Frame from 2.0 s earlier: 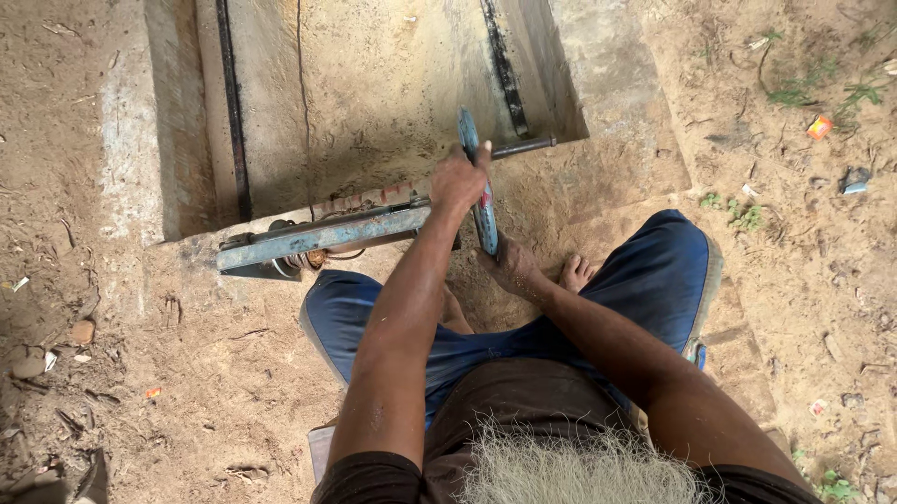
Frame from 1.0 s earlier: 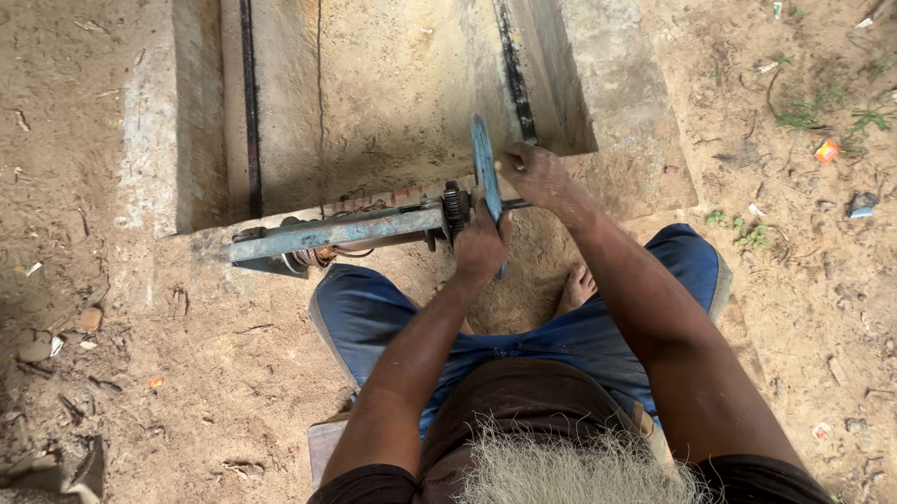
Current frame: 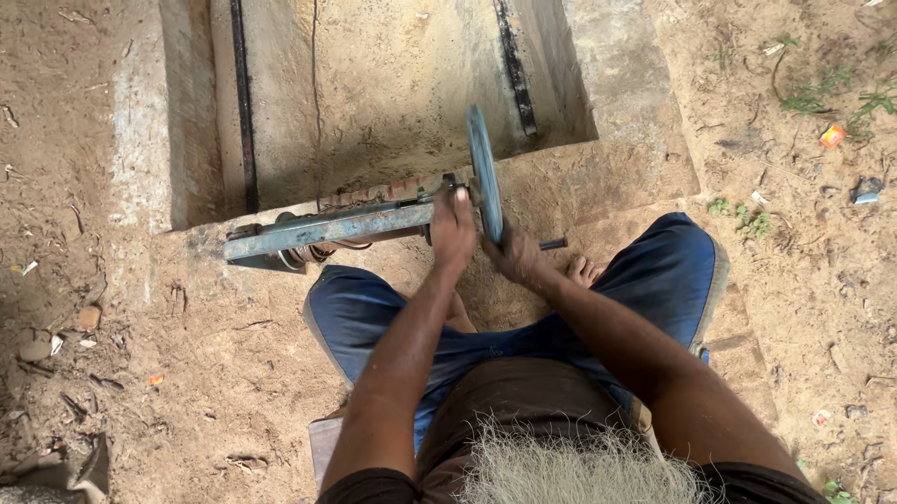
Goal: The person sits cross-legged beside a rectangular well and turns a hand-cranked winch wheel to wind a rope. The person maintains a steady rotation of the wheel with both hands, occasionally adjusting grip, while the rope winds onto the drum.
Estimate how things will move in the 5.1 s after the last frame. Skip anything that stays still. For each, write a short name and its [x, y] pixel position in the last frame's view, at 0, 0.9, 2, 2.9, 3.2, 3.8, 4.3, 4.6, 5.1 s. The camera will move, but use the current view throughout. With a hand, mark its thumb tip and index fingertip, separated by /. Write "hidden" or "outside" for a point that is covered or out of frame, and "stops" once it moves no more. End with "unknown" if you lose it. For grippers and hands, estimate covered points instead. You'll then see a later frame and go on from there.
left hand: [461, 194]/[441, 181] [509, 236]/[482, 219] [462, 174]/[458, 169] [507, 210]/[488, 200] [512, 249]/[493, 232] [496, 278]/[493, 272] [472, 157]/[465, 160] [495, 155]/[474, 154] [503, 206]/[471, 183]
right hand: [482, 236]/[495, 223] [501, 144]/[496, 159] [482, 235]/[492, 246] [509, 217]/[520, 215] [481, 148]/[487, 154] [477, 205]/[488, 202] [471, 243]/[489, 212] [475, 253]/[490, 219] [513, 209]/[524, 223]

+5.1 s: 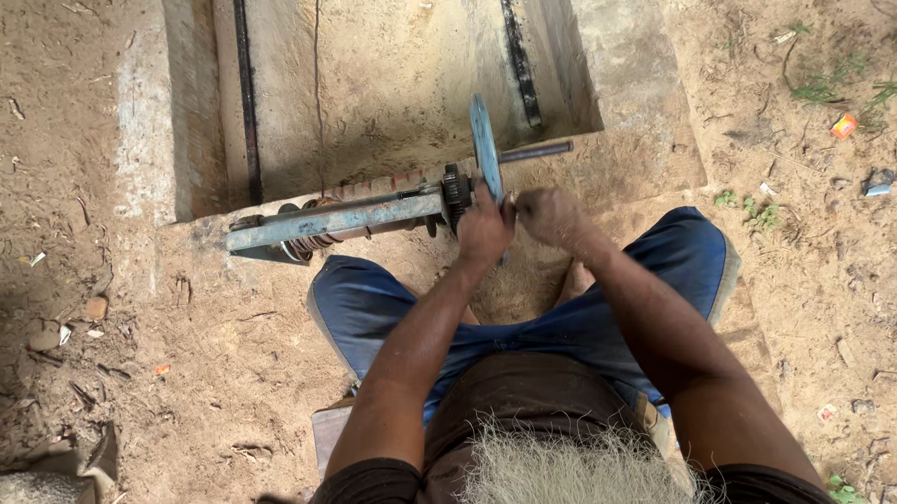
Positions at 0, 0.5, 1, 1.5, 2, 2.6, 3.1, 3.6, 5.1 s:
left hand: [508, 200]/[476, 176] [514, 256]/[500, 245] [467, 220]/[470, 213] [497, 143]/[482, 153] [508, 209]/[489, 202] [509, 241]/[495, 224] [457, 187]/[461, 186] [495, 131]/[480, 144] [508, 228]/[486, 207]
right hand: [519, 203]/[529, 217] [476, 165]/[484, 173] [486, 220]/[494, 217] [488, 264]/[504, 258] [518, 197]/[519, 192] [471, 180]/[482, 191] [488, 219]/[489, 232] [484, 259]/[490, 252] [476, 175]/[487, 171]

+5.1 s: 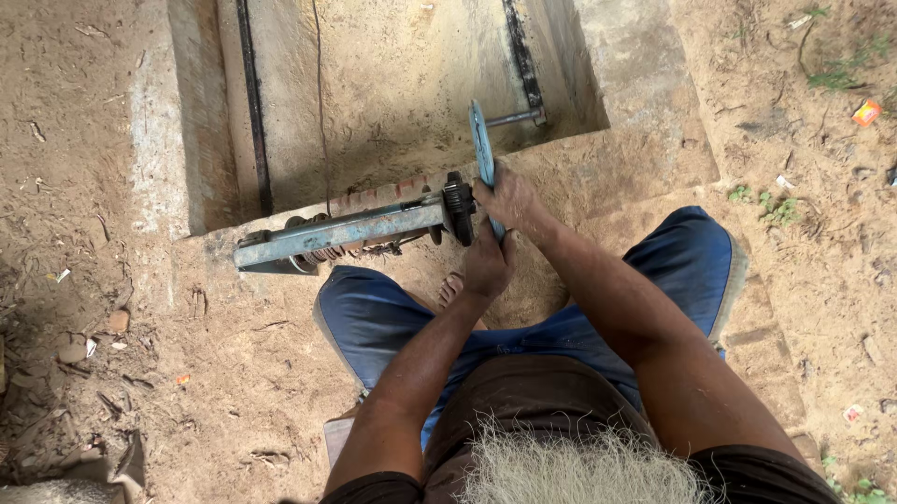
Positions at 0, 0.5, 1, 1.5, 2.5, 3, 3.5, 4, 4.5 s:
blue metal winch handwheel: [488, 174] [490, 175] [488, 174] [490, 185] [493, 177] [495, 181] [495, 185] [500, 198] [494, 198]
left hand: [512, 234]/[489, 213] [462, 188]/[461, 183] [490, 136]/[476, 140] [502, 192]/[485, 186] [496, 254]/[493, 241] [464, 169]/[460, 156] [491, 123]/[471, 112] [492, 109]/[463, 108] [502, 170]/[477, 139]
right hand: [478, 181]/[490, 175] [488, 229]/[511, 188] [488, 243]/[511, 196] [498, 269]/[516, 265] [483, 229]/[501, 181] [505, 269]/[508, 235] [509, 282]/[510, 243] [512, 259]/[504, 241] [498, 191]/[502, 181]

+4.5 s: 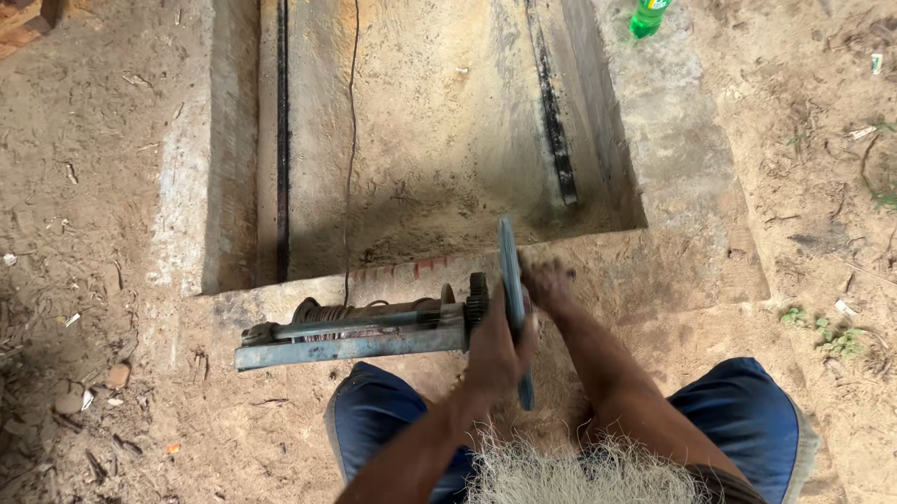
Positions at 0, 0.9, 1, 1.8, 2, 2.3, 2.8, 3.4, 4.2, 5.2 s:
blue metal winch handwheel: [516, 311] [517, 298] [522, 299] [506, 314] [500, 317] [496, 321] [509, 318] [510, 313] [531, 317] [551, 285]
left hand: [531, 318]/[505, 278] [452, 299]/[449, 277] [455, 290]/[454, 272] [513, 308]/[506, 305] [513, 296]/[513, 302] [503, 288]/[505, 286] [505, 304]/[506, 299] [507, 294]/[506, 299] [526, 309]/[528, 306] [504, 337]/[493, 334]
right hand: [517, 284]/[522, 273] [553, 376]/[551, 367] [537, 350]/[535, 339] [516, 249]/[517, 237] [534, 270]/[518, 277] [505, 351]/[512, 321] [507, 348]/[512, 304] [511, 348]/[516, 296] [531, 335]/[539, 285] [546, 275]/[570, 242]

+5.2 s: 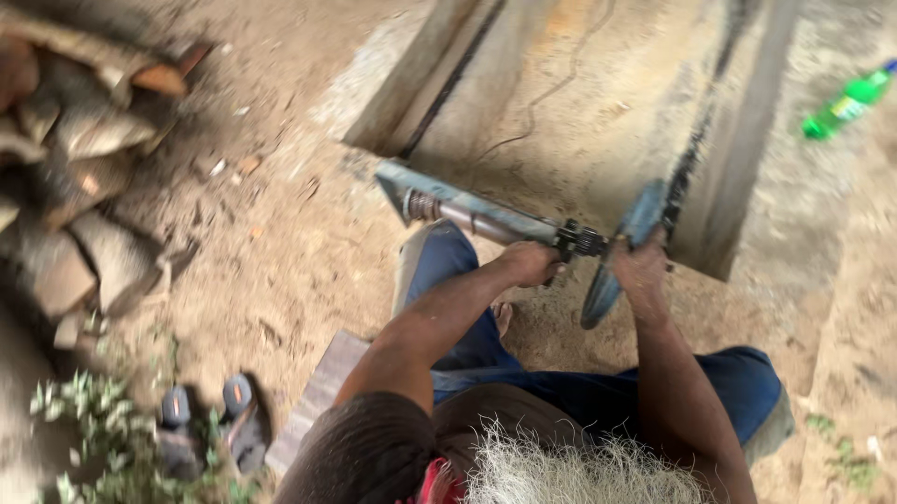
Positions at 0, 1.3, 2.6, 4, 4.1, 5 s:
blue metal winch handwheel: [622, 253] [614, 289] [640, 240] stops
left hand: [564, 271]/[552, 269] [606, 296]/[599, 296] [642, 247]/[641, 208] [648, 269]/[644, 238] [647, 270]/[641, 239] [650, 273]/[641, 247]
right hand: [625, 241]/[656, 229] [636, 253]/[637, 267] [645, 201]/[677, 185] [660, 222]/[668, 189] [659, 219]/[669, 188] [662, 238]/[699, 201]

